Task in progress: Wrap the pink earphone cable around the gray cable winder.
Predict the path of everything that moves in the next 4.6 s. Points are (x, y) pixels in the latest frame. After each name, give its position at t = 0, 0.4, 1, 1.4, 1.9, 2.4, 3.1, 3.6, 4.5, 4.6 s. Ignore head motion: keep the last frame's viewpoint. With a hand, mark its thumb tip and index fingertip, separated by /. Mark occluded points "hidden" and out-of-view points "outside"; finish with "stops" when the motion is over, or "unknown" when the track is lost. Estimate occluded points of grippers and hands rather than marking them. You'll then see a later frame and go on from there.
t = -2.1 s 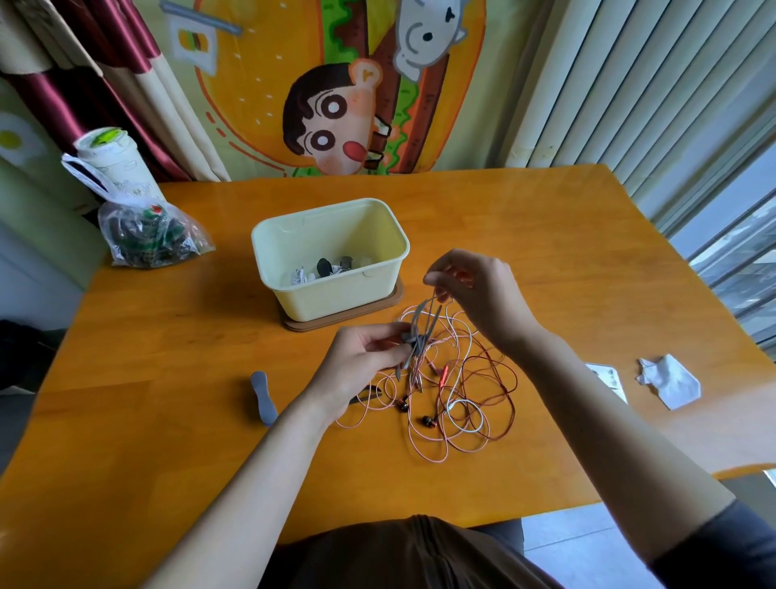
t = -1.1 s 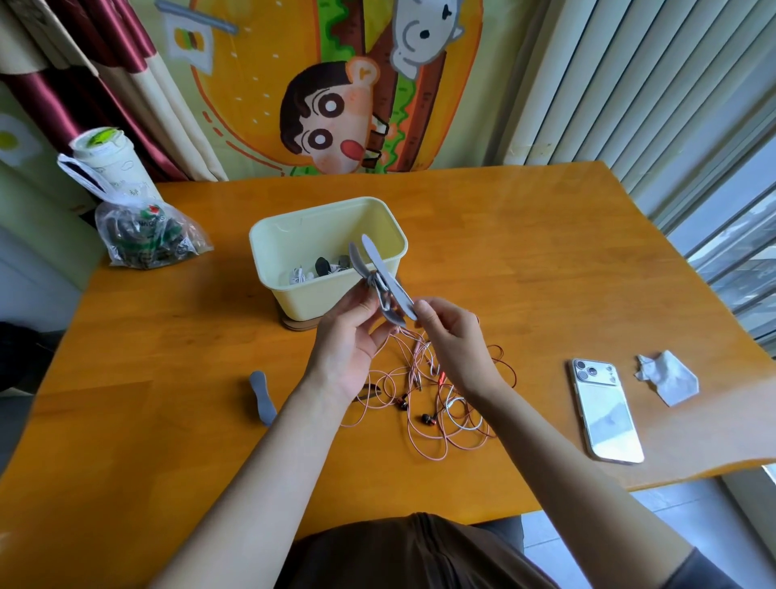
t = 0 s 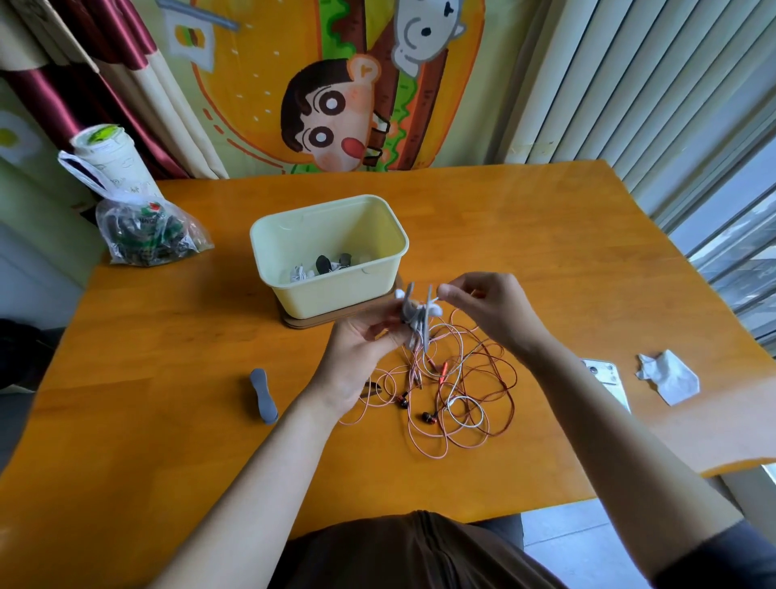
gray cable winder: (418, 316) (379, 279) (393, 316) (413, 297) (385, 286) (414, 326) (416, 331) (413, 292) (402, 328) (411, 338)
white earphones: (418, 318) (381, 293) (387, 306) (413, 296) (382, 291) (412, 318) (415, 336) (413, 295) (395, 317) (402, 327)
left hand: (421, 328)/(429, 302) (376, 293)/(376, 265) (385, 325)/(390, 299) (415, 312)/(423, 279) (377, 304)/(377, 274) (399, 338)/(405, 312) (405, 345)/(412, 317) (412, 307)/(417, 276) (393, 338)/(397, 312) (399, 349)/(404, 322)
right hand: (434, 284)/(442, 302) (409, 312)/(397, 334) (417, 290)/(410, 306) (430, 291)/(427, 320) (395, 324)/(380, 337) (427, 291)/(435, 302) (443, 278)/(443, 293) (427, 297)/(429, 338) (418, 318)/(417, 341) (426, 310)/(429, 327)

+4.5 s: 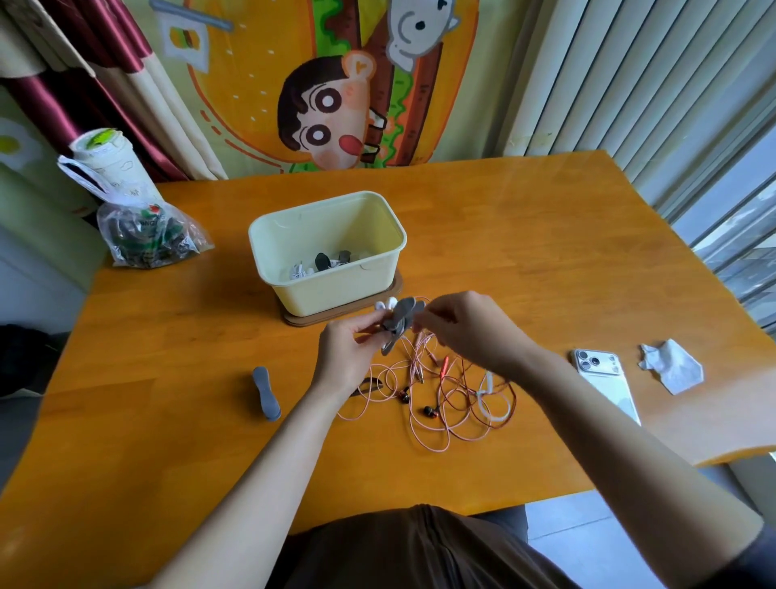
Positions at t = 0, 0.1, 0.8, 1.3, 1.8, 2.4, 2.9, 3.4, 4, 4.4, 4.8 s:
gray cable winder: (400, 322) (409, 332) (380, 281) (403, 331) (410, 293) (382, 308) (408, 331) (413, 333) (381, 279) (376, 297) (410, 322)
white earphones: (393, 311) (399, 321) (380, 281) (393, 318) (410, 290) (376, 305) (402, 324) (411, 338) (380, 283) (367, 295) (403, 313)
left hand: (392, 332)/(395, 307) (397, 343)/(402, 316) (382, 295)/(377, 264) (390, 345)/(393, 315) (412, 307)/(414, 274) (371, 323)/(370, 295) (392, 343)/(402, 312) (402, 345)/(413, 317) (380, 296)/(382, 268) (364, 313)/(360, 285) (393, 337)/(401, 307)
right hand: (415, 312)/(415, 334) (423, 303)/(427, 320) (397, 324)/(400, 344) (426, 290)/(421, 302) (418, 302)/(418, 324) (402, 321)/(394, 336) (414, 303)/(429, 307) (421, 285)/(431, 295) (403, 312)/(402, 334) (390, 322)/(383, 335) (423, 285)/(422, 299)

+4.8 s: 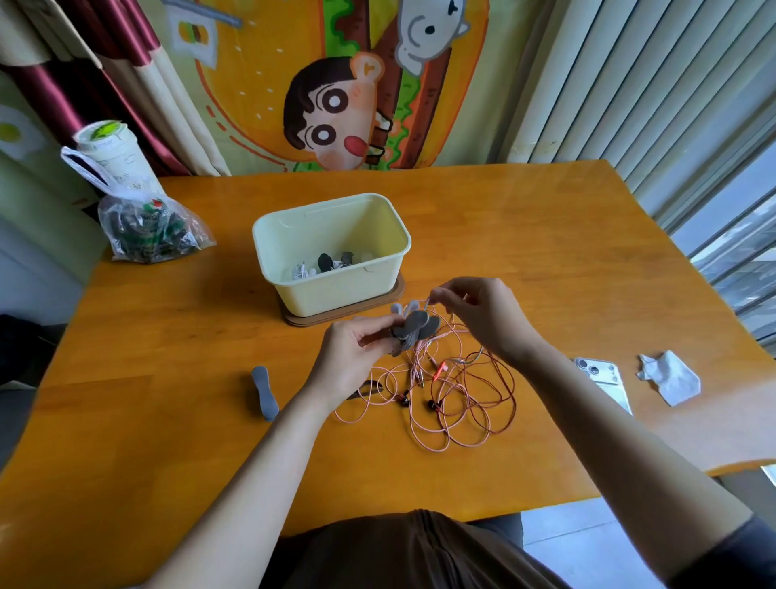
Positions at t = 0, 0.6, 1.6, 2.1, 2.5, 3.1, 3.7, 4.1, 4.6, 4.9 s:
gray cable winder: (415, 327) (386, 284) (422, 356) (415, 335) (431, 342) (421, 331) (403, 312) (392, 317) (405, 326) (404, 322)
white earphones: (409, 317) (384, 288) (418, 346) (415, 332) (425, 343) (416, 331) (402, 312) (392, 317) (405, 325) (405, 323)
left hand: (397, 341)/(406, 311) (384, 298)/(382, 269) (409, 352)/(423, 333) (403, 335)/(415, 316) (419, 348)/(437, 332) (408, 335)/(420, 310) (398, 321)/(403, 300) (387, 324)/(389, 305) (392, 323)/(391, 311) (393, 323)/(390, 312)
right hand: (430, 290)/(428, 303) (405, 320)/(405, 338) (424, 327)/(418, 327) (438, 308)/(435, 301) (446, 307)/(452, 303) (453, 307)/(452, 308) (424, 332)/(424, 336) (415, 358)/(405, 345) (400, 378)/(396, 371) (409, 372)/(404, 367)

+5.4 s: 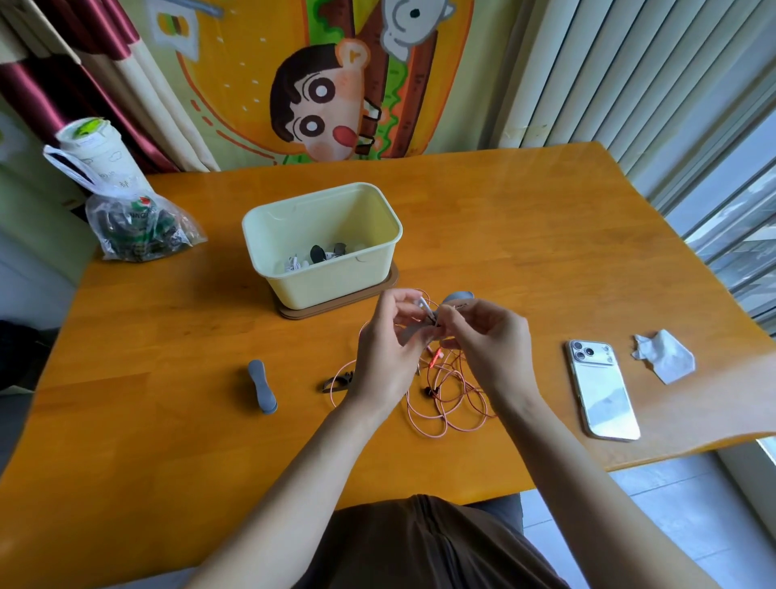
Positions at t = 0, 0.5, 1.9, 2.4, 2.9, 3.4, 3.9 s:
gray cable winder: (439, 318) (433, 349) (408, 307) (366, 291) (351, 227) (346, 241) (344, 249)
white earphones: (428, 312) (438, 349) (412, 306) (370, 281) (339, 223) (335, 248) (333, 253)
left hand: (436, 325)/(422, 299) (432, 345)/(433, 308) (408, 296)/(408, 278) (365, 285)/(352, 278) (335, 256)/(324, 249) (300, 276)/(299, 271) (309, 284)/(315, 271)
right hand: (446, 308)/(439, 314) (441, 325)/(438, 322) (419, 278)/(429, 275) (380, 295)/(371, 317) (346, 224)/(351, 230) (347, 238)/(357, 242) (342, 220)/(338, 216)

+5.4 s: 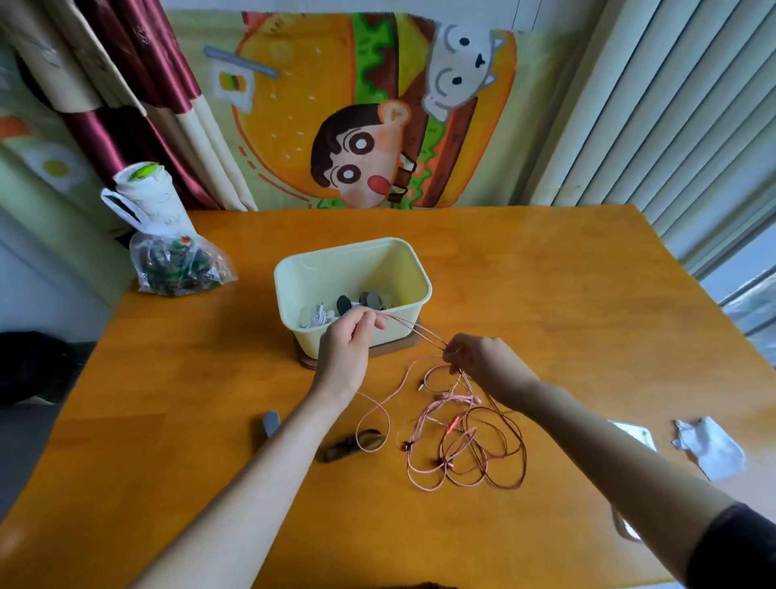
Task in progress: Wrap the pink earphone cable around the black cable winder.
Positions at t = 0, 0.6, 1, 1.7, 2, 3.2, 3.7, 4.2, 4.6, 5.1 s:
pink earphones: (434, 401) (426, 395) (430, 400) (436, 404) (435, 402) (430, 422) (430, 418) (419, 426) (413, 429) (412, 439)
left hand: (365, 312)/(381, 328) (392, 336)/(400, 355) (439, 312)/(431, 324) (479, 320)/(478, 331) (459, 320)/(455, 327) (431, 352)/(433, 375) (500, 324)/(503, 347) (466, 331)/(471, 353) (442, 327)/(456, 326) (472, 337)/(488, 357)
right hand: (445, 351)/(445, 353) (524, 317)/(520, 300) (483, 305)/(469, 321) (490, 329)/(484, 292) (561, 291)/(540, 307) (673, 259)/(641, 270) (501, 343)/(489, 306) (547, 282)/(521, 295) (552, 289)/(526, 305) (528, 303)/(505, 320)

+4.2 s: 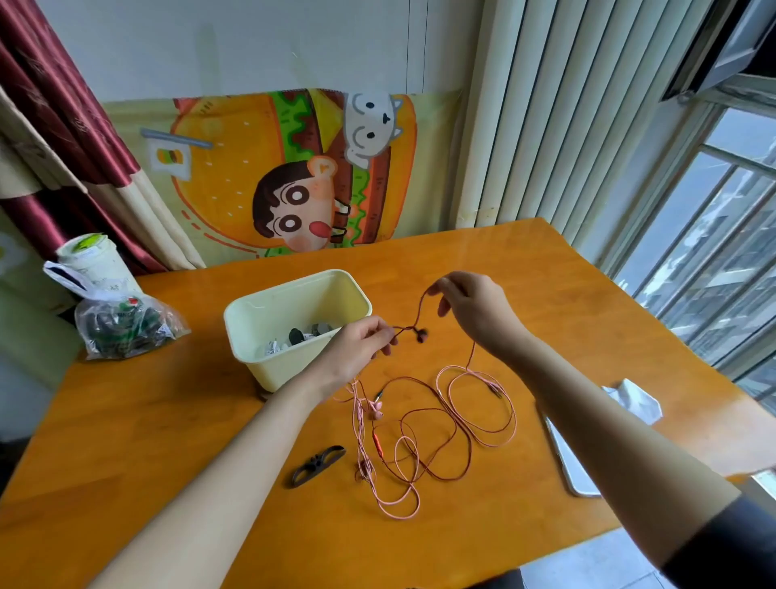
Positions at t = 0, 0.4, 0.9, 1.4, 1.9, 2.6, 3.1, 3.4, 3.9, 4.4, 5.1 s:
pink earphones: (376, 431) (371, 436) (370, 445) (369, 452) (382, 435) (378, 422) (374, 400) (361, 398) (368, 405) (398, 378) (382, 396)
red earphones with black earbuds: (424, 431) (422, 429) (421, 431) (423, 431) (425, 428) (428, 423) (412, 424) (396, 421) (401, 421) (393, 425) (402, 427)
left hand: (391, 327)/(397, 344) (370, 327)/(381, 324) (392, 327)/(408, 342) (359, 360)/(359, 367) (368, 345)/(373, 363) (353, 374)/(359, 396) (350, 313)/(357, 332) (401, 295)/(397, 317) (370, 335)/(361, 361) (331, 390)/(336, 412) (391, 338)/(392, 363)
right hand: (443, 274)/(428, 289) (452, 281)/(436, 298) (436, 295)/(421, 313) (435, 308)/(423, 326) (447, 295)/(433, 293) (479, 248)/(459, 265) (485, 289)/(474, 302) (406, 286)/(387, 284) (417, 295)/(407, 306) (493, 325)/(487, 326) (381, 344)/(377, 336)

